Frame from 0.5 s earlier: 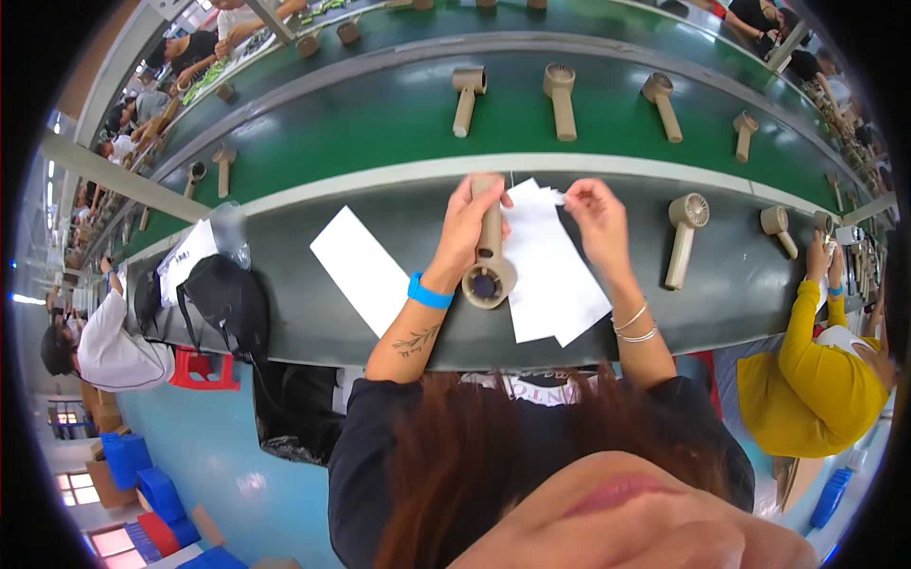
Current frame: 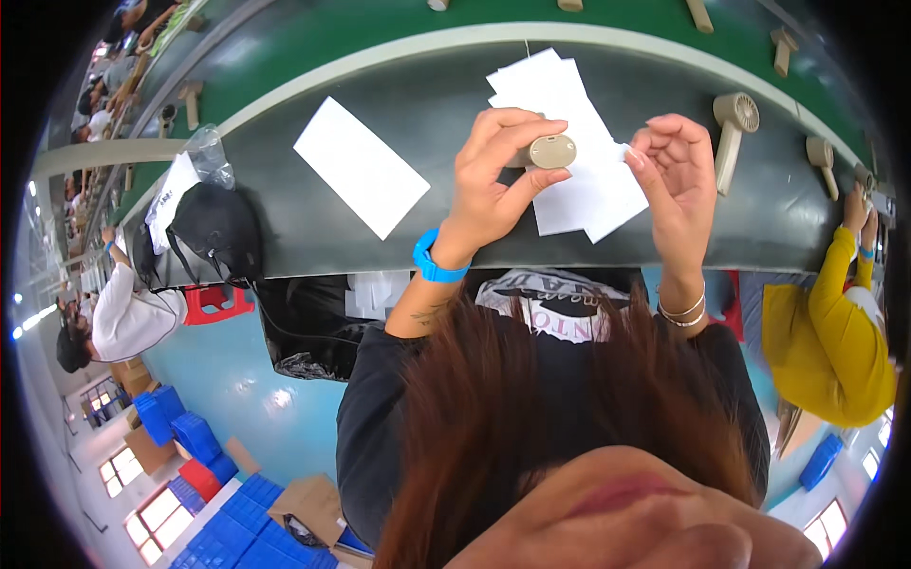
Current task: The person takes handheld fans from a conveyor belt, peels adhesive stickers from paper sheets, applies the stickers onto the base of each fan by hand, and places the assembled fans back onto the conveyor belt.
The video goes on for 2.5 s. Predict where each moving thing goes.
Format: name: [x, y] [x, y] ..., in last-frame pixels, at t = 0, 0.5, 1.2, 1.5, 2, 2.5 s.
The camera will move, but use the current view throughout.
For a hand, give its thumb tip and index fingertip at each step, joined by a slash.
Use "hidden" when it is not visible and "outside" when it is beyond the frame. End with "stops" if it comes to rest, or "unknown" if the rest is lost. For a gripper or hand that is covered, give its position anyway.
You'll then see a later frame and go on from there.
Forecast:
beige handheld fan: [538, 151] [546, 165] stops
small white sticker: [622, 152] [578, 202] stops
left hand: [565, 174]/[557, 127] [562, 208]/[566, 173] stops
right hand: [631, 153]/[650, 124] [597, 202]/[625, 161] stops

